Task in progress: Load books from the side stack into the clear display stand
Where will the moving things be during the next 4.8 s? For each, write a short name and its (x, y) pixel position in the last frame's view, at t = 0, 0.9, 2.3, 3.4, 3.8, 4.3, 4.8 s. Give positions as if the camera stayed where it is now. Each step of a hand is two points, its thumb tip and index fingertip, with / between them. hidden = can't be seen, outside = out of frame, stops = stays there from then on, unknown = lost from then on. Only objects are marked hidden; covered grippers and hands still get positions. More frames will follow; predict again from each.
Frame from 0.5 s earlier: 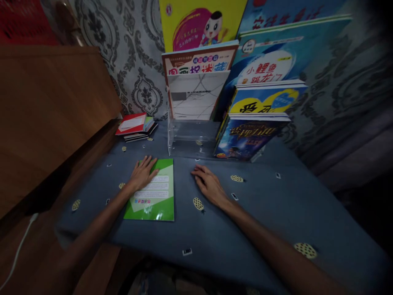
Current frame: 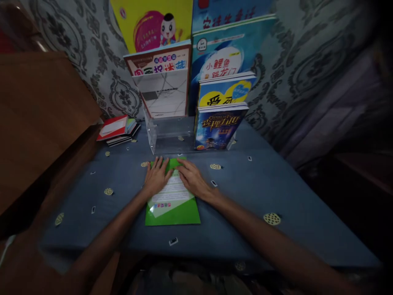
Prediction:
green picture puzzle book: (171, 190) (190, 190) stops
left hand: (171, 170)/(169, 159) (167, 163)/(170, 156) (203, 174)/(204, 161) (204, 172)/(205, 161) (205, 171)/(207, 160) (204, 172)/(209, 165) (206, 173)/(209, 166)
right hand: (180, 172)/(172, 169) (186, 172)/(185, 160) (206, 151)/(199, 149) (206, 152)/(199, 156) (209, 173)/(201, 165) (207, 182)/(200, 170) (209, 192)/(202, 177)

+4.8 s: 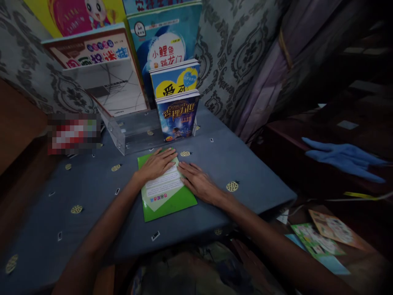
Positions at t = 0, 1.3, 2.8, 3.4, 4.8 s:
green picture puzzle book: (165, 183) (164, 179) (159, 183) (162, 183) (159, 202)
left hand: (175, 163)/(178, 154) (190, 212)/(199, 189) (152, 243)/(152, 219) (148, 235)/(152, 217) (126, 207)/(123, 190)
right hand: (181, 179)/(173, 167) (193, 206)/(194, 174) (171, 226)/(158, 213) (140, 172)/(134, 164) (190, 211)/(175, 204)

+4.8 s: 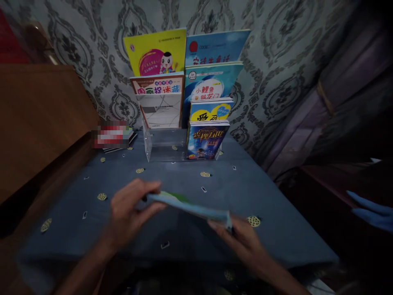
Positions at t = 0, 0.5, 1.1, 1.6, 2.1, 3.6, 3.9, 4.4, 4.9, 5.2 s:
green picture puzzle book: (186, 205) (183, 194) stops
left hand: (163, 198)/(163, 184) (161, 181)/(162, 172) (165, 170)/(168, 163) (162, 173)/(167, 161) (179, 174)/(177, 165) (193, 173)/(202, 170) (194, 175)/(203, 172) (193, 181)/(206, 177) (192, 186)/(204, 183) (191, 186)/(205, 184)
right hand: (211, 223)/(196, 214) (196, 190)/(196, 178) (170, 180)/(165, 172) (188, 172)/(185, 165) (193, 173)/(190, 165) (197, 186)/(193, 176) (197, 189)/(192, 178) (198, 196)/(193, 183) (196, 210)/(194, 189) (196, 241)/(196, 195)

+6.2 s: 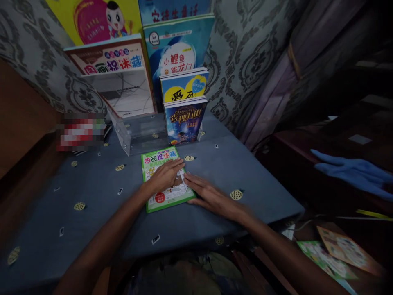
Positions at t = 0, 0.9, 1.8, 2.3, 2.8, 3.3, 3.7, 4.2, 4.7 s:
left hand: (178, 175)/(186, 165) (179, 179)/(188, 173) (183, 196)/(197, 187) (185, 201)/(198, 193) (183, 207)/(196, 196) (182, 211)/(192, 199) (164, 220)/(177, 206) (142, 230)/(157, 212) (146, 227)/(155, 218)
right hand: (188, 201)/(180, 179) (187, 198)/(180, 187) (188, 198)/(186, 198) (196, 208)/(188, 205) (198, 201)/(188, 195) (194, 204)/(183, 191) (192, 205)/(182, 198) (188, 208)/(179, 203) (147, 224)/(137, 210)

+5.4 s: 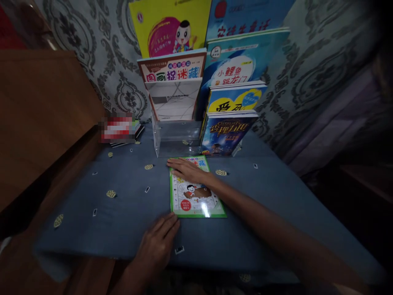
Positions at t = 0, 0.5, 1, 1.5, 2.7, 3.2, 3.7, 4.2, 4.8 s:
green picture puzzle book: (194, 186) (195, 186) (194, 186) (193, 190) (190, 180) (190, 179) (191, 185) (191, 186) (189, 170)
left hand: (167, 231)/(180, 222) (173, 227)/(182, 213) (181, 179)/(178, 167) (176, 165)/(175, 159) (172, 159)/(178, 161) (171, 160)/(178, 162) (168, 157)/(176, 160) (173, 158)/(180, 162) (169, 160)/(167, 150)
right hand: (171, 172)/(165, 165) (189, 170)/(185, 162) (201, 177)/(198, 167) (202, 181)/(199, 171) unknown

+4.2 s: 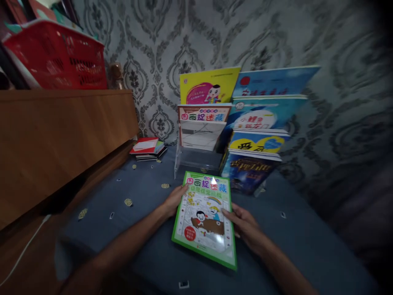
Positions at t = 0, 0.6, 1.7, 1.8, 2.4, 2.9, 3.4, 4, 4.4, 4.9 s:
green picture puzzle book: (206, 216) (206, 197) (201, 126) (201, 126) (201, 128) (201, 126) (200, 127) (201, 128) (204, 127) (204, 127)
left hand: (192, 184)/(197, 188) (190, 184)/(188, 174) (187, 126)/(184, 115) (186, 126)/(183, 116) (183, 124)/(184, 119) (182, 122)/(184, 119) (182, 122)/(184, 120) (182, 127)/(184, 122) (170, 148)/(170, 141) (149, 156)/(150, 147)
right hand: (217, 212)/(214, 208) (229, 206)/(221, 194) (222, 127)/(218, 123) (221, 127)/(218, 120) (221, 132)/(224, 114) (216, 134)/(215, 117) (215, 137)/(213, 122) (215, 143)/(211, 128) (207, 175)/(200, 165) (208, 205)/(203, 198)

